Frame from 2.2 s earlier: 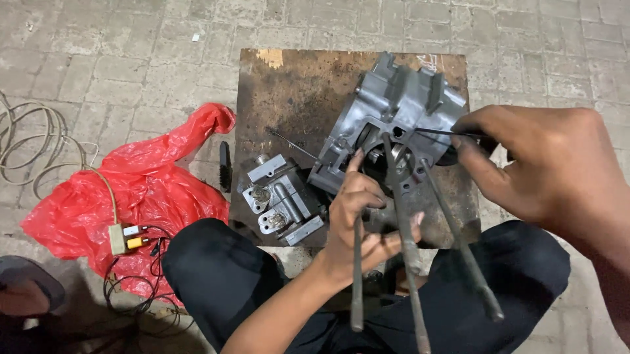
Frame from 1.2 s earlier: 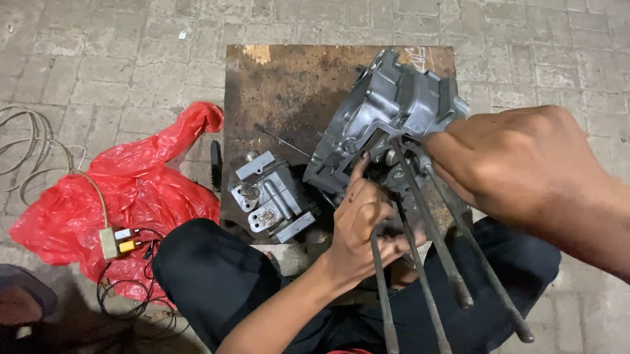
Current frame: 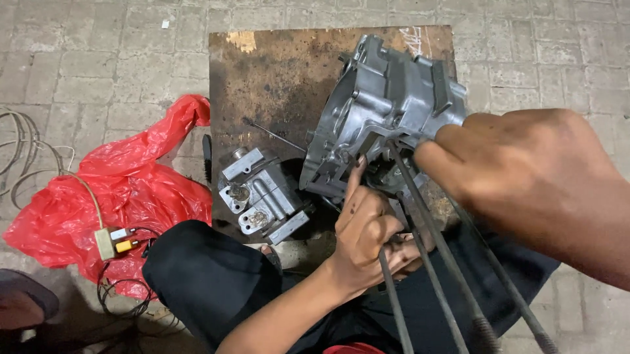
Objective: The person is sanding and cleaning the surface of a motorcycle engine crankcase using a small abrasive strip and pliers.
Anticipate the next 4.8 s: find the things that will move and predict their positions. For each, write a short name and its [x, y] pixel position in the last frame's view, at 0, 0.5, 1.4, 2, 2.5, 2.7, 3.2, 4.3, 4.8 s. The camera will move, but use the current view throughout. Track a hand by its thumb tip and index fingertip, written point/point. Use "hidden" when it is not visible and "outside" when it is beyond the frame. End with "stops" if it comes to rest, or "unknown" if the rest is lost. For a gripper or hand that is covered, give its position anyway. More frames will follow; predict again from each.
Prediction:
grey engine crankcase with four long studs: [384, 122] [382, 119] [378, 121] [379, 126] [394, 108] [384, 80] [362, 82] [360, 79] [362, 73]
flat steel cutter blade: [418, 135] [417, 137] [425, 132] [430, 129] [519, 35] [505, 65] [378, 172] [370, 180] [370, 180]
left hand: [429, 227]/[396, 233] [435, 230]/[400, 231] [434, 225]/[399, 234] [422, 252]/[403, 232] [422, 185]/[401, 171] [370, 148]/[325, 110] [305, 94]/[267, 77] [309, 105]/[270, 77] [298, 97]/[264, 65]
right hand: [467, 144]/[467, 170] [458, 142]/[473, 155] [463, 147]/[462, 163] [458, 138]/[457, 142] [531, 57]/[548, 46] [508, 87]/[517, 73] [382, 185]/[379, 173] unknown

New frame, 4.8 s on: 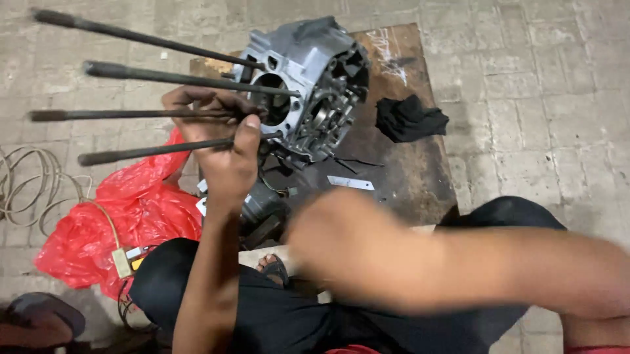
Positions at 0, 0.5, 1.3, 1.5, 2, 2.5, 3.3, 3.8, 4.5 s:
grey engine crankcase with four long studs: [300, 88] [297, 90] [304, 95] [316, 91] [311, 89] [314, 82] [322, 94] [331, 95] [332, 102]
small dark abrasive strip: [356, 163] [357, 160] [365, 133] [367, 135] [368, 140] [367, 165] [372, 137] [374, 151] [377, 131]
left hand: [245, 118]/[206, 96] [277, 119]/[203, 82] [307, 145]/[252, 87] [318, 147]/[303, 104] [306, 118]/[233, 26] [306, 116]/[226, 25] [328, 141]/[251, 55] [332, 146]/[284, 56] [331, 134]/[272, 23]
right hand: [317, 253]/[327, 252] [369, 173]/[362, 154] [370, 137]/[368, 147] [372, 137]/[370, 145] [369, 143]/[368, 150] [368, 177]/[378, 160] [387, 157]/[369, 130] [379, 162]/[372, 148] [369, 133]/[366, 125]

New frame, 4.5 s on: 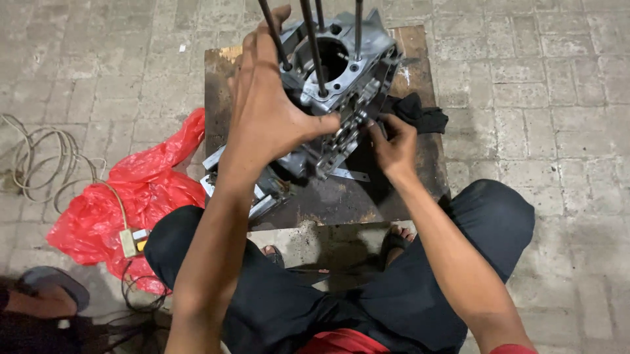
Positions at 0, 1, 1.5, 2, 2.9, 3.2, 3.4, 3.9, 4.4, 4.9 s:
grey engine crankcase with four long studs: [337, 87] [344, 79] [339, 77] [334, 74] [344, 77] [344, 77] [343, 77] [332, 73] [333, 75] [338, 80]
small dark abrasive strip: [378, 124] [360, 149] [363, 156] [357, 156] [353, 158] [354, 158] [354, 156] [366, 149] [372, 136] [375, 138]
left hand: [334, 118]/[286, 9] [358, 93]/[289, 11] [362, 86]/[292, 9] [346, 78]/[284, 15] [361, 92]/[290, 18] [361, 90]/[292, 20] [361, 90]/[292, 15] [350, 84]/[282, 21] [353, 86]/[283, 21] [358, 90]/[286, 24]
right hand: [370, 126]/[367, 119] [362, 164]/[355, 146] [365, 163]/[353, 148] [366, 164]/[356, 159] [359, 167]/[347, 153] [361, 171]/[347, 152] [360, 169]/[350, 152] [367, 156]/[367, 153] [366, 148]/[368, 148] [367, 145]/[371, 143]

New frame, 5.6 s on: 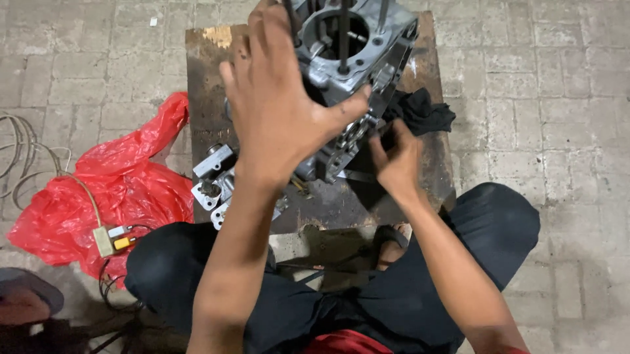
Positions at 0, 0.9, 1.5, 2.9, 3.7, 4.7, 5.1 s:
grey engine crankcase with four long studs: [349, 79] [356, 76] [347, 76] [342, 75] [339, 74] stops
small dark abrasive strip: [385, 131] [375, 134] [367, 147] [366, 152] [366, 148] [374, 132] [369, 142]
left hand: [374, 90]/[282, 10] [386, 97]/[287, 1] [371, 90]/[282, 14] [361, 89]/[277, 17] [366, 87]/[273, 17] [367, 92]/[274, 15] [363, 86]/[271, 17]
right hand: [372, 141]/[389, 128] [361, 146]/[368, 144] [368, 169]/[358, 144] [365, 163]/[356, 151] [366, 162]/[357, 146] stops

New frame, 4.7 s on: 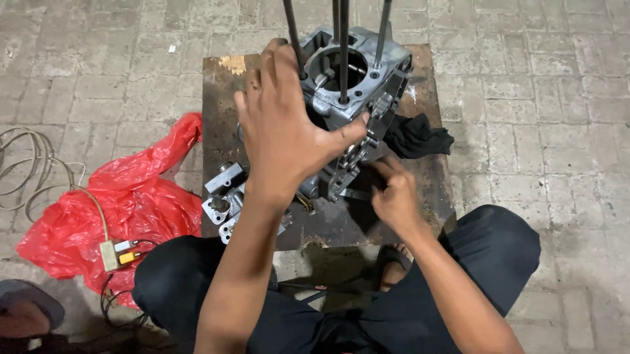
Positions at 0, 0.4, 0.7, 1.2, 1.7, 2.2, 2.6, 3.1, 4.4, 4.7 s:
grey engine crankcase with four long studs: [346, 103] [343, 103] [339, 102] [342, 104] [353, 108] [356, 110] [361, 107] [361, 110] [350, 108] [345, 108]
small dark abrasive strip: [376, 155] [372, 165] [366, 175] [377, 159] [378, 161] [374, 172] [373, 164] [375, 167] [360, 179] [359, 189]
left hand: [371, 120]/[291, 53] [368, 114]/[289, 55] [365, 110]/[284, 53] [364, 114]/[289, 57] [381, 126]/[298, 51] [384, 134]/[304, 52] [393, 134]/[315, 47] [389, 130]/[309, 46] [373, 120]/[290, 52] [369, 117]/[287, 55]
right hand: [373, 186]/[361, 166] [373, 186]/[363, 167] [371, 185]/[360, 167] [381, 185]/[369, 164] [370, 171]/[369, 167] [368, 180]/[366, 173] [372, 176]/[372, 164] [368, 175]/[370, 172] [355, 187]/[353, 188] [355, 194]/[350, 187]

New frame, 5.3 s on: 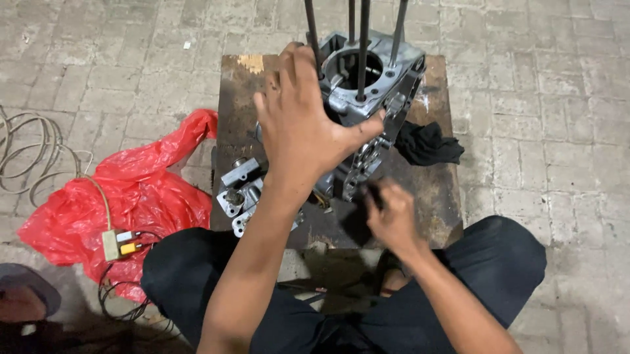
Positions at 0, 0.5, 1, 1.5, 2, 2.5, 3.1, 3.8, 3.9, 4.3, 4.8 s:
grey engine crankcase with four long studs: [362, 106] [361, 107] [362, 107] [365, 109] [364, 109] [365, 111] [368, 114] stops
small dark abrasive strip: [370, 190] [367, 194] [344, 188] [345, 193] [346, 189] [351, 185] [346, 195] [348, 191] [344, 194] [345, 191] [357, 196]
left hand: [386, 118]/[307, 54] [386, 118]/[309, 56] [387, 121]/[310, 57] [388, 123]/[315, 60] [384, 121]/[310, 58] [390, 126]/[313, 65] [393, 133]/[317, 61] [389, 139]/[316, 62] [391, 138]/[318, 63] [394, 135]/[318, 66] [395, 132]/[313, 67]
right hand: [366, 193]/[366, 189] [363, 199]/[359, 195] [359, 201]/[349, 194] [361, 210]/[348, 195] [362, 205]/[349, 189] [362, 200]/[352, 188] [358, 207]/[355, 202] [357, 198]/[349, 196] [356, 197]/[350, 196] [353, 198]/[352, 206] [366, 206]/[356, 209]

